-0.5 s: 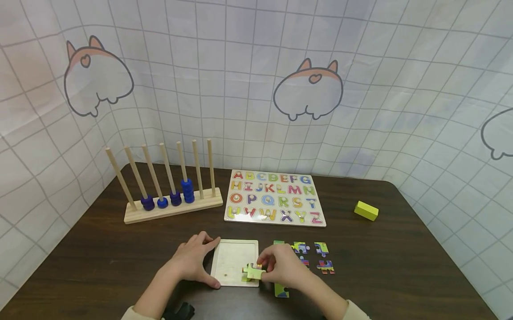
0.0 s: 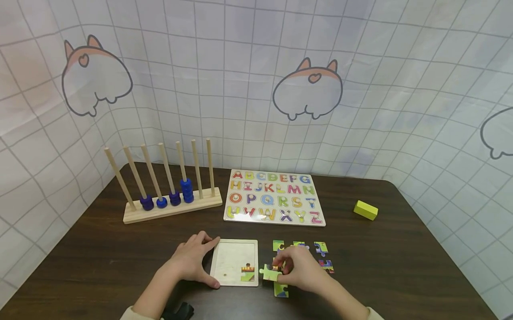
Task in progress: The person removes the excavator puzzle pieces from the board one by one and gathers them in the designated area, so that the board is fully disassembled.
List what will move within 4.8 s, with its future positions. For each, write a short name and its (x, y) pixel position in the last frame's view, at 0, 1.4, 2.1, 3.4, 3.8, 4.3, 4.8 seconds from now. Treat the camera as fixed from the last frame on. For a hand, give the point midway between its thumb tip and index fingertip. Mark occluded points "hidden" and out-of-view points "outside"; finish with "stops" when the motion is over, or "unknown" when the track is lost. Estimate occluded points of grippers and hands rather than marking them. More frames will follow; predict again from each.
light green jigsaw piece with side tab: (271, 275) (306, 289) (306, 290) hidden hidden hidden hidden
right hand: (276, 269) (308, 283) (308, 282) (264, 273) (251, 270) stops

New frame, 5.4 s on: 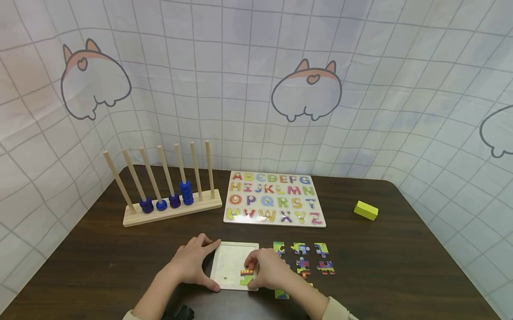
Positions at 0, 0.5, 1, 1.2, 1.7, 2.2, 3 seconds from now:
green jigsaw corner piece with orange stripe: (247, 277) (249, 276) (264, 276) (274, 277) (302, 282) (322, 284) (331, 290)
right hand: (247, 273) (248, 273) (263, 272) (273, 272) (299, 276) (319, 277) (326, 284)

